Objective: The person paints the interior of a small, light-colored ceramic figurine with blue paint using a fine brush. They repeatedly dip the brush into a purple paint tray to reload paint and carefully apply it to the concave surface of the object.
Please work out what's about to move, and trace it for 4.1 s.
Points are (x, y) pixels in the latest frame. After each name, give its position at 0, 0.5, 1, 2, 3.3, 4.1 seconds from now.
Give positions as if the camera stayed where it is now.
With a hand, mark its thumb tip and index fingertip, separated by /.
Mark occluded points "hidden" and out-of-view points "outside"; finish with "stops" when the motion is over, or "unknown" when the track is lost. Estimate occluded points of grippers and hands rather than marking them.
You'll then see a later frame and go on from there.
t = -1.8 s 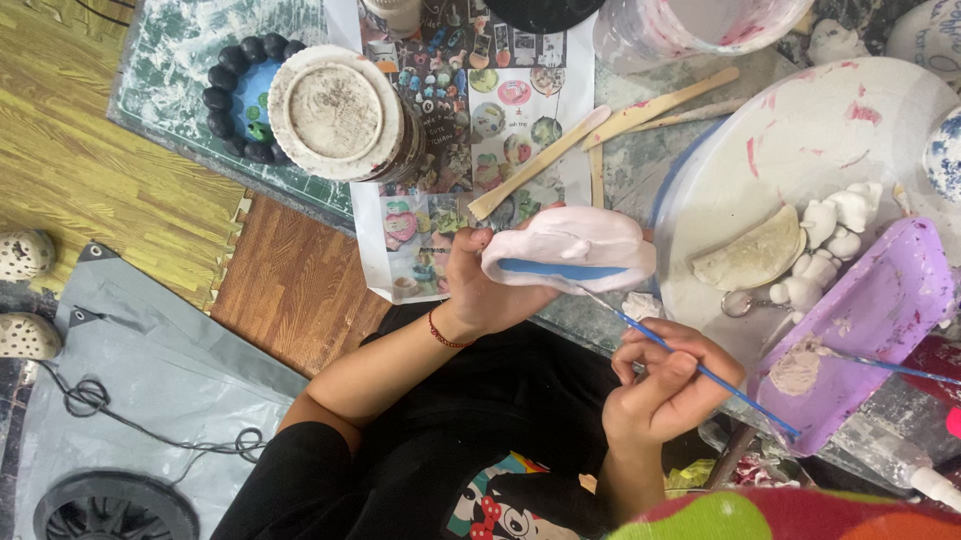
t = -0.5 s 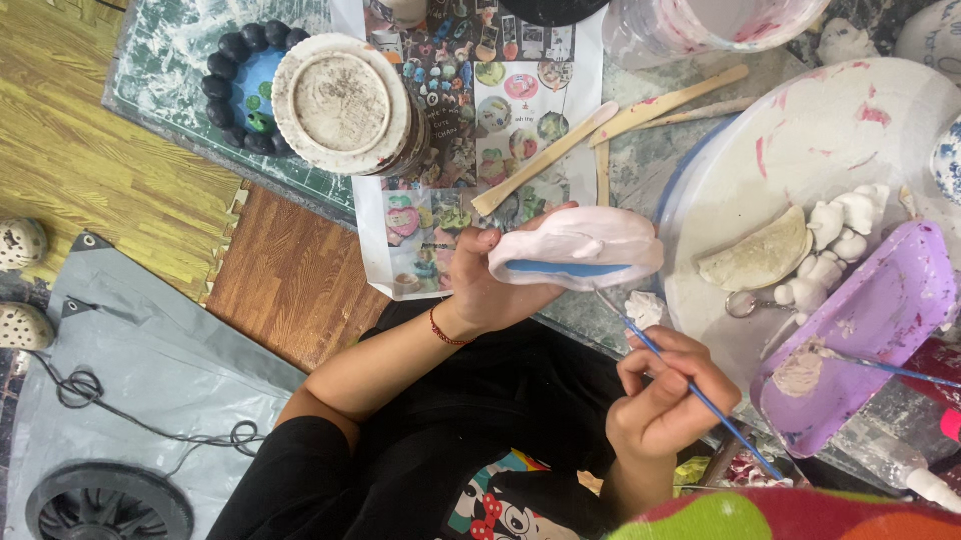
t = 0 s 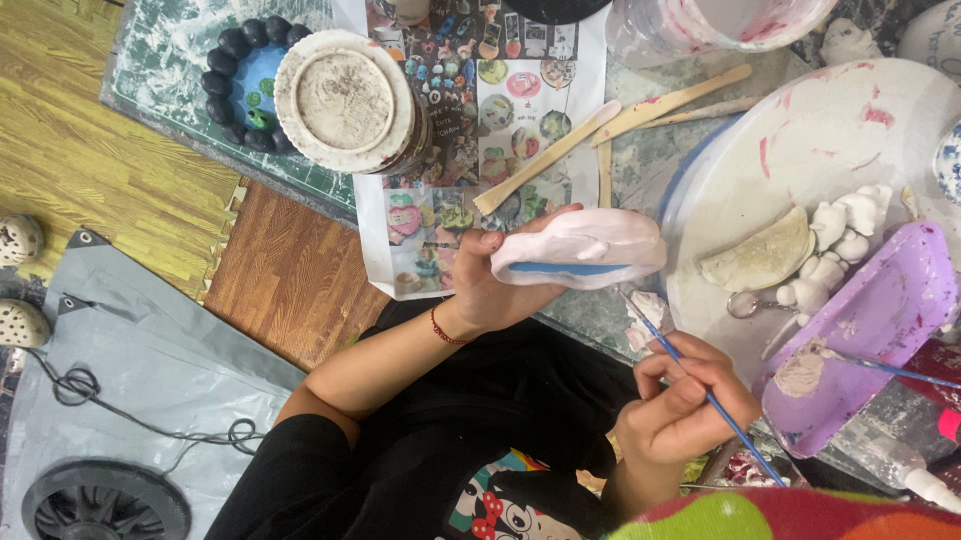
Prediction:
pale pink face-shaped ceramic dish with blue mouth: (578, 251) (579, 249) (582, 251) (589, 253) (624, 210) (874, 179)
fine blue-handled paintbrush: (703, 388) (680, 378) (706, 389) (691, 379) (903, 438) (910, 420)
left hand: (495, 235)/(599, 205) (495, 232)/(601, 206) (496, 237)/(593, 205) (505, 245)/(594, 224) (542, 169)/(650, 132) (757, 126)/(910, 115)
right hand: (688, 373)/(701, 359) (665, 364)/(676, 352) (685, 364)/(700, 351) (675, 360)/(693, 350) (909, 432)/(903, 422) (895, 403)/(892, 389)

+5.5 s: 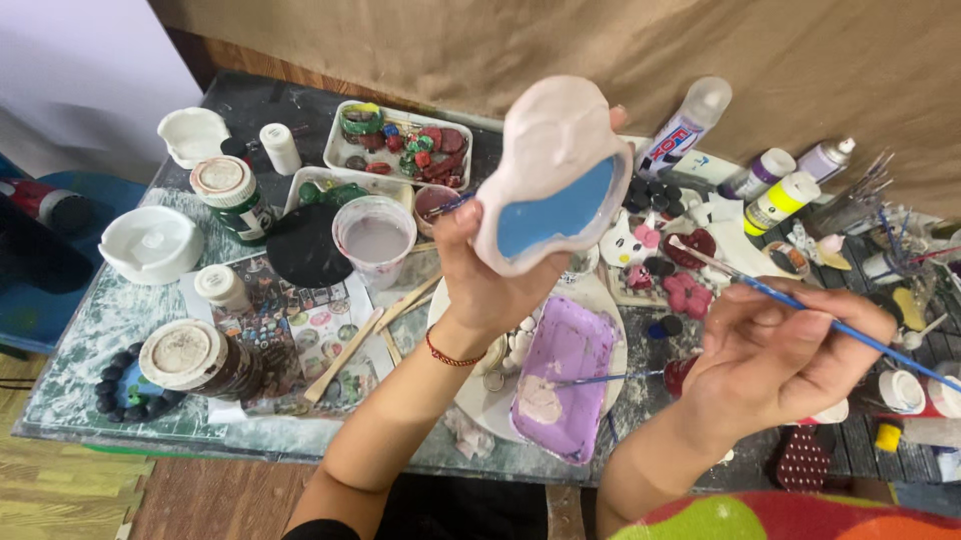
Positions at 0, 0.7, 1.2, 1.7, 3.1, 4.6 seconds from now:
pale pink face-shaped ceramic dish with blue mouth: (553, 177) (597, 205) (602, 211) (608, 215) (614, 218) (605, 213)
fine blue-handled paintbrush: (811, 312) (737, 309) (727, 308) (737, 320) (742, 312) (746, 299)
left hand: (465, 202)/(574, 106) (549, 262)/(601, 144) (556, 269)/(610, 152) (564, 273)/(616, 159) (574, 280)/(622, 172) (558, 269)/(609, 155)
right hand: (823, 317)/(805, 308) (707, 283)/(725, 266) (689, 280)/(699, 265) (698, 289)/(712, 269) (693, 269)/(702, 261) (708, 270)/(709, 262)

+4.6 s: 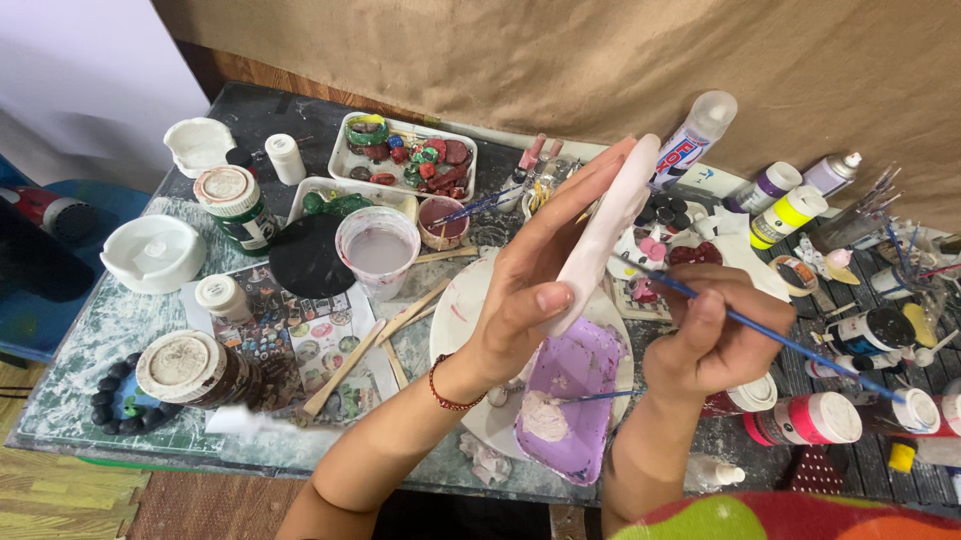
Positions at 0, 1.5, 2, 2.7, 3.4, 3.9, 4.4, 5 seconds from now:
pale pink face-shaped ceramic dish with blue mouth: (607, 235) (607, 238) (606, 238) (608, 239) (611, 237) (613, 236) (597, 226) (581, 251)
fine blue-handled paintbrush: (755, 326) (742, 323) (755, 325) (755, 334) (749, 322) (746, 320) (767, 330) (780, 438)
left hand: (559, 291)/(610, 179) (559, 298)/(614, 182) (559, 298)/(613, 184) (560, 299)/(615, 184) (565, 296)/(617, 184) (569, 294)/(621, 183) (549, 264)/(591, 163) (532, 194)/(593, 199)
right hand: (715, 295)/(716, 288) (702, 292)/(704, 283) (715, 296)/(718, 286) (709, 296)/(715, 287) (711, 287)/(714, 279) (706, 285)/(710, 277) (745, 295)/(757, 293) (711, 412)/(722, 409)

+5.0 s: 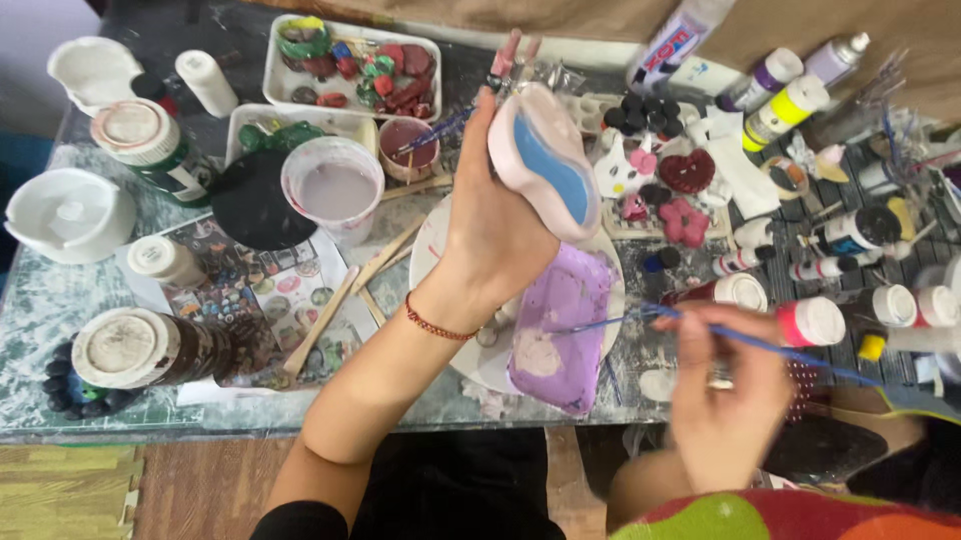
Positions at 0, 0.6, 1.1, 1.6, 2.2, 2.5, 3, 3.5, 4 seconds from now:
pale pink face-shaped ceramic dish with blue mouth: (545, 160) (558, 177) (565, 186) (566, 188) (465, 268) (465, 311) (485, 344) stops
fine blue-handled paintbrush: (758, 343) (639, 371) (632, 370) (649, 366) (698, 368) (671, 400) (613, 413) (628, 415) (629, 422)
left hand: (482, 94)/(555, 94) (503, 119)/(555, 132) (513, 126)/(565, 138) (514, 131)/(567, 141) (414, 252)/(469, 210) (408, 298)/(464, 251) (428, 355)/(481, 295) stops
right hand: (689, 324)/(700, 319) (621, 364)/(616, 361) (605, 364)/(600, 360) (632, 358)/(628, 355) (715, 367)/(705, 362) (652, 392)/(678, 375) (602, 410)/(609, 397) (598, 399)/(610, 389) (610, 410)/(621, 403)

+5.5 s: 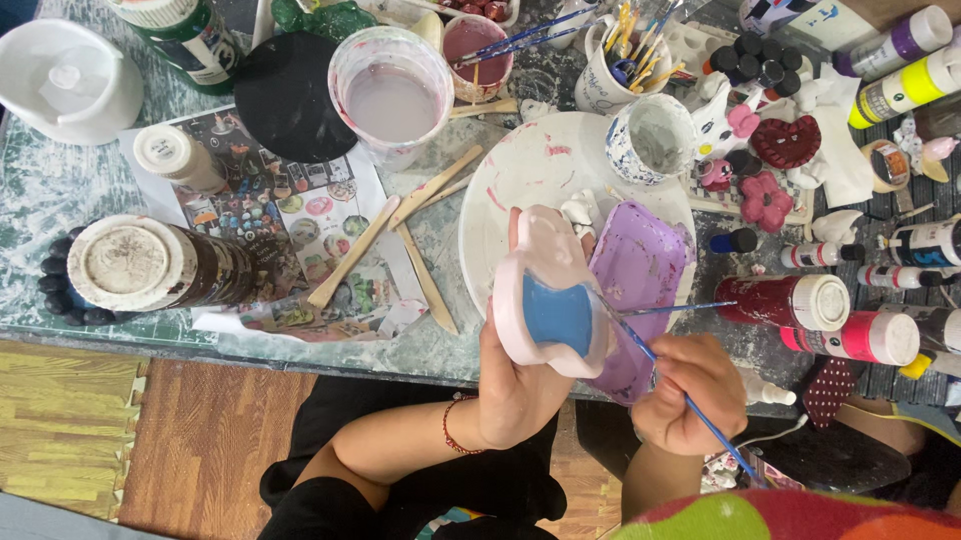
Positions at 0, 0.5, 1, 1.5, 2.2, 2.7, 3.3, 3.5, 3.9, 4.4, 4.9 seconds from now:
pale pink face-shaped ceramic dish with blue mouth: (551, 295) (556, 297) (559, 300) (563, 302) (565, 304) (563, 306) (562, 309) (563, 308) (564, 308) (562, 305) (511, 240)
fine blue-handled paintbrush: (676, 387) (689, 397) (693, 399) (715, 400) (717, 407) (755, 356) (728, 273) (726, 271) (731, 267) (759, 277) (718, 397)
left hand: (489, 302)/(542, 230) (492, 303)/(524, 217) (496, 315)/(529, 220) (505, 317)/(535, 222) (510, 329)/(535, 223) (506, 329)/(533, 223) (510, 330)/(532, 223) (511, 330)/(532, 224) (510, 332)/(534, 225) (520, 313)/(537, 225) (443, 234)/(496, 168)
right hand: (669, 375)/(670, 361) (686, 392)/(679, 372) (694, 400)/(697, 379) (706, 395)/(725, 377) (708, 401)/(722, 383) (770, 348)/(743, 344) (726, 270)/(699, 287) (720, 266)/(697, 278) (722, 266)/(697, 281) (777, 266)/(742, 278) (706, 392)/(706, 378)

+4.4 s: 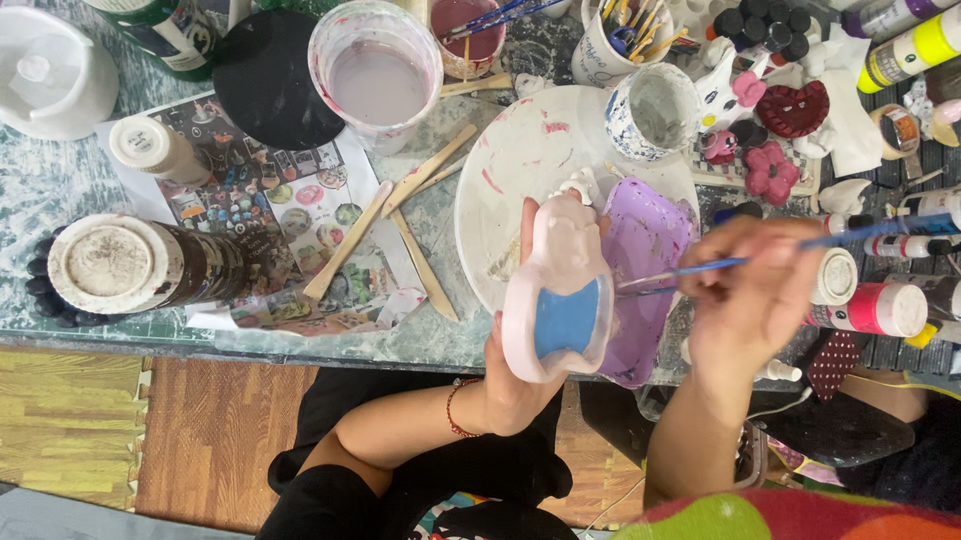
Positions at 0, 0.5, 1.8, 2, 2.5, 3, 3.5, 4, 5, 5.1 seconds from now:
pale pink face-shaped ceramic dish with blue mouth: (559, 291) (504, 224) (518, 217) (519, 219) (521, 219) (545, 261) (550, 281) stops
fine blue-handled paintbrush: (766, 253) (721, 377) (713, 363) (708, 365) (708, 363) (732, 365) (691, 381) stops
left hand: (514, 302)/(531, 207) (432, 221)/(486, 146) (446, 204)/(525, 149) (445, 204)/(519, 149) (445, 209)/(521, 152) (462, 242)/(556, 202) (466, 245)/(574, 216) stops
right hand: (785, 242)/(748, 256) (709, 372)/(709, 357) (703, 350)/(692, 345) (692, 351)/(684, 346) (684, 346)/(680, 344) (739, 365)/(745, 356) (668, 362)/(697, 358) (657, 349)/(682, 346) (660, 353)/(687, 355) (659, 352)/(686, 355)

